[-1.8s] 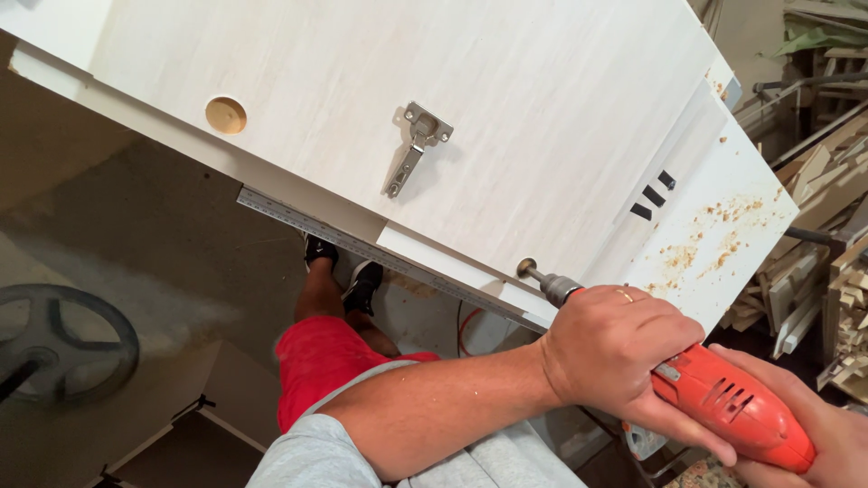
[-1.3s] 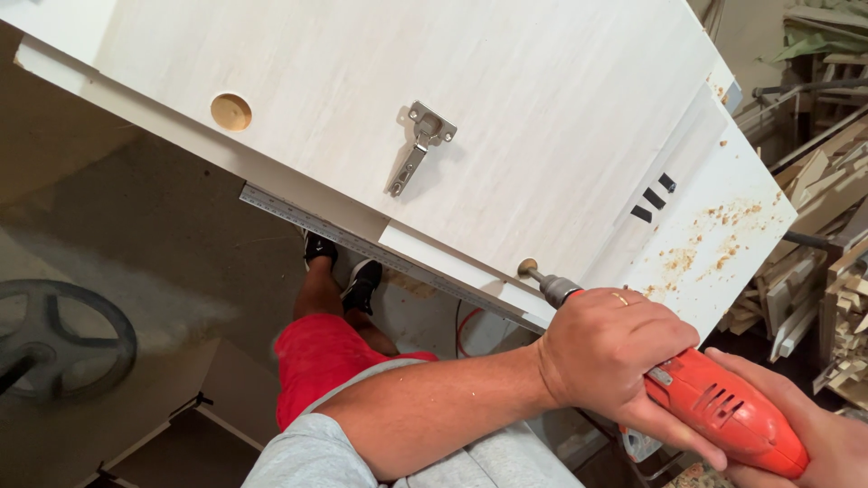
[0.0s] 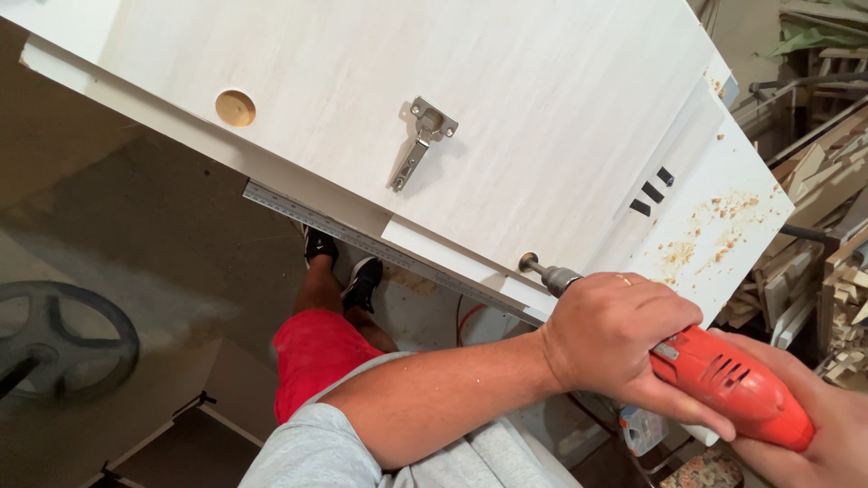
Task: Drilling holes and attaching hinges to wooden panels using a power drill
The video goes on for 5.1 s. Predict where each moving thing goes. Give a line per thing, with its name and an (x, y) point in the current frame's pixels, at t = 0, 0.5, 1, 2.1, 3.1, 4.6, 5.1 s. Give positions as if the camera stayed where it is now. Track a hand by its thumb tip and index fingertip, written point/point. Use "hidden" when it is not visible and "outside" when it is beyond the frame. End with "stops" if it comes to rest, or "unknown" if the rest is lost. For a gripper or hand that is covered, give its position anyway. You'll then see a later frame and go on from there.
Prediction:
red power drill: (705, 369) (708, 368) (696, 381) (682, 354) hidden hidden (504, 400)
metal cabinet hinge: (425, 136) (425, 136) (425, 136) (425, 136) (425, 136) (425, 136) (497, 223)
left hand: (726, 441)/(677, 334) (735, 435)/(674, 336) (716, 452)/(675, 342) (581, 212)/(568, 175) (530, 212)/(552, 174) (470, 207)/(443, 203) (508, 248)/(486, 237)
right hand: (731, 435)/(722, 332) (730, 430)/(727, 341) (720, 452)/(719, 343) (726, 435)/(702, 347) unknown

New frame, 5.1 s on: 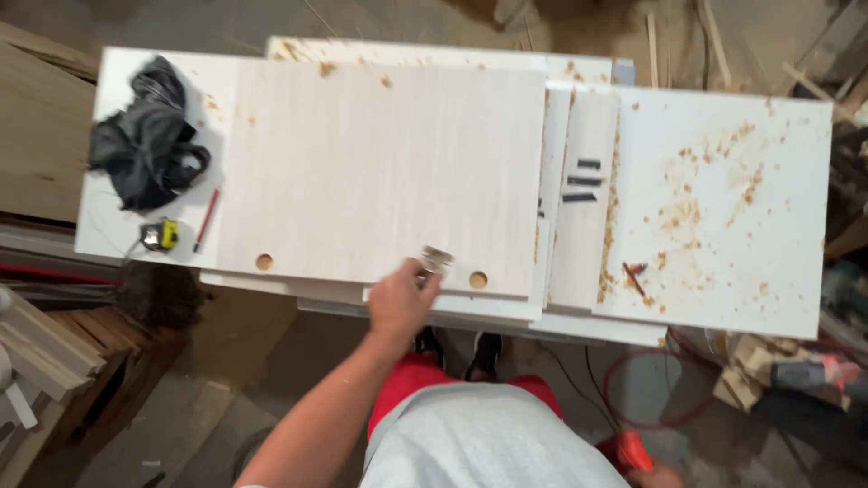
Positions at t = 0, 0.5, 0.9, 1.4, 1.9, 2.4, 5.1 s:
red power drill: (629, 453) (619, 443) (620, 437) (635, 450) (650, 451) (638, 480) hidden
metal cabinet hinge: (431, 263) (477, 279) (477, 285) (477, 288) (479, 291) (481, 283) (279, 273)
left hand: (438, 276)/(425, 275) (486, 296)/(480, 281) (468, 297)/(472, 278) (460, 308)/(467, 297) (462, 314)/(459, 313) (486, 298)/(469, 311) (256, 266)/(269, 270)
right hand: (628, 473)/(627, 462) (629, 473)/(627, 460) (630, 465)/(628, 456) (657, 485)/(640, 460) outside/(658, 463) outside/(601, 470) unknown

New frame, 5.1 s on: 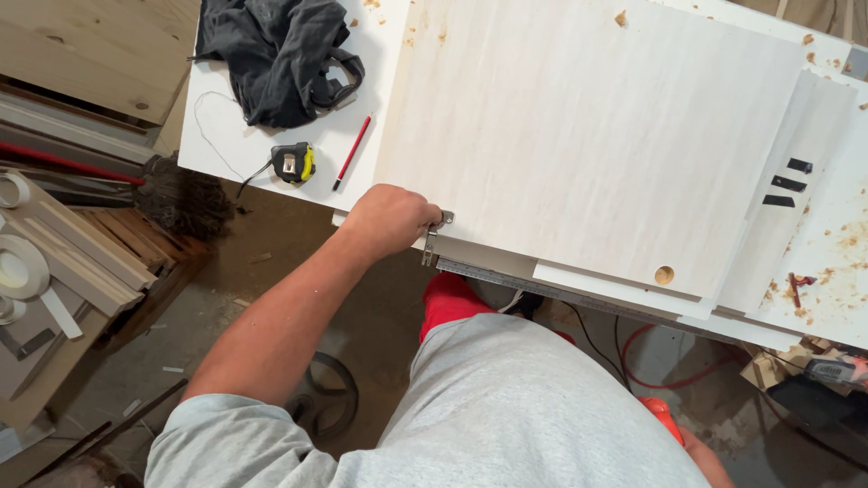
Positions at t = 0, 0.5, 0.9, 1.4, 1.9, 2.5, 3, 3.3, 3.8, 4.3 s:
red power drill: hidden hidden hidden (694, 422) (729, 406) (727, 399) (730, 401) (747, 403) stops
metal cabinet hinge: (435, 228) (437, 221) (435, 223) (622, 288) (645, 250) (707, 330) (712, 325) (729, 310) (692, 283) (702, 290)
left hand: (422, 220)/(433, 225) (433, 241)/(417, 236) (439, 240)/(421, 253) (610, 302)/(590, 304) (638, 265)/(627, 260) (684, 334)/(678, 321) (694, 336)/(684, 318) (708, 322)/(694, 324) (684, 299)/(686, 281) (680, 276)/(681, 266)

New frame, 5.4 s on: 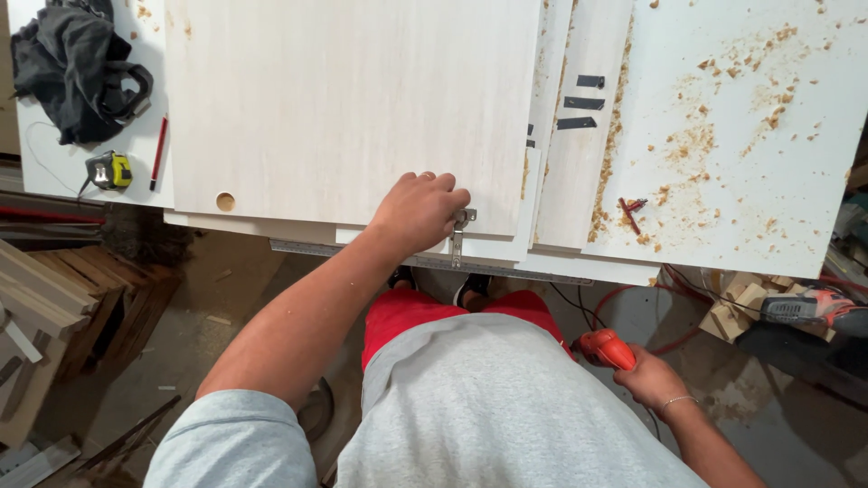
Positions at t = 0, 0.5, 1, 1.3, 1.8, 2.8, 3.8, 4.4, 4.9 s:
red power drill: (608, 350) (689, 410) (862, 260) (796, 191) (773, 180) (772, 180) (765, 173) stops
metal cabinet hinge: (461, 226) (464, 227) (474, 232) (474, 232) (473, 228) (465, 226) (204, 152) (163, 132) (168, 147)
dark gray cloth: (75, 70) (75, 70) (75, 70) (75, 70) (75, 70) (75, 70) (75, 70) (75, 70) (2, 10)
left hand: (446, 216)/(452, 210) (452, 234)/(443, 222) (484, 267)/(478, 258) (462, 276)/(454, 277) (484, 269)/(474, 273) (477, 251)/(460, 262) (210, 174)/(220, 193) (123, 129)/(122, 144) outside
right hand: (620, 379)/(614, 362) (728, 456)/(700, 420) outside/(837, 311) (793, 237)/(760, 237) (776, 215)/(735, 224) (764, 247)/(737, 273) (599, 243)/(598, 263) unknown

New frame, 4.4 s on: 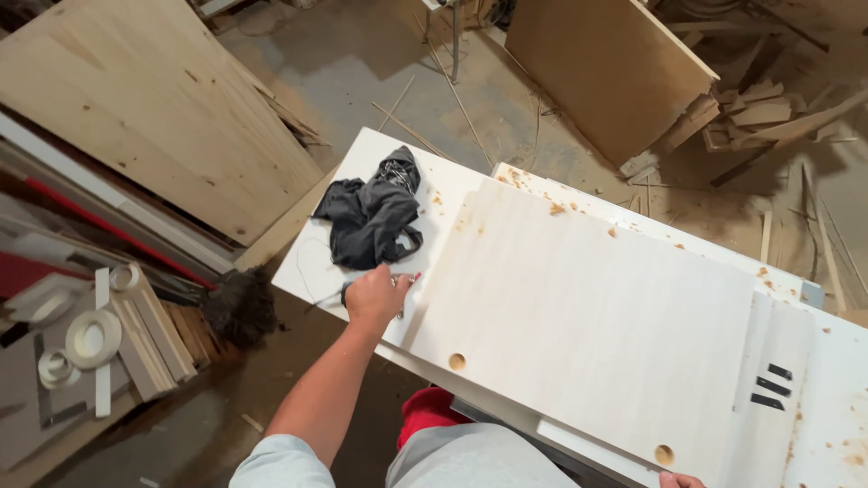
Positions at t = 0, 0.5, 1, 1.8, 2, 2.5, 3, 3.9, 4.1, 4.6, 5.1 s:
dark gray cloth: (372, 214) (377, 186) (404, 106) (625, 349) (535, 350) (514, 311) (513, 272) (512, 199) (589, 198) (655, 258) (539, 350)
pale wooden panel with two round holes: (602, 329) (580, 316) stops
left hand: (402, 277)/(386, 282) (356, 188)/(351, 195) (365, 63)/(366, 67) (494, 336)/(491, 298) (444, 340)/(426, 302) (434, 326)/(420, 317) (434, 323)/(418, 317) (458, 340)/(422, 297) (461, 340)/(423, 295) (467, 339)/(426, 294) (472, 342)/(430, 295)

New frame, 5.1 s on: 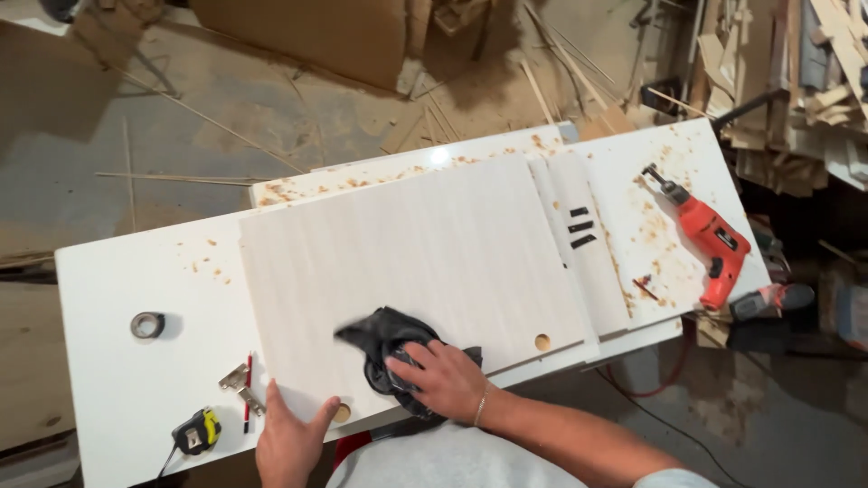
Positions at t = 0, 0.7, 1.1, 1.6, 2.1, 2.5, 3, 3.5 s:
dark gray cloth: (400, 355) (415, 343) (606, 305) (399, 376) (660, 373) (625, 311) (633, 329) (633, 329)
pale wooden panel with two round holes: (407, 282) (407, 282) (407, 282) (407, 282) (407, 282) (407, 282) (418, 289) (421, 297)
left hand: (338, 399)/(270, 385) (303, 382)/(299, 412) (295, 385)/(287, 415) (289, 378)/(297, 397) (287, 370)/(292, 385) (285, 358)/(301, 373) (279, 356)/(303, 385) (273, 363)/(294, 398)
right hand: (416, 370)/(395, 351) (431, 380)/(408, 359) (597, 299)/(616, 267) (432, 411)/(402, 396) (669, 359)/(689, 331) (624, 319)/(648, 289) (568, 283)/(573, 270) (568, 264)/(581, 276)

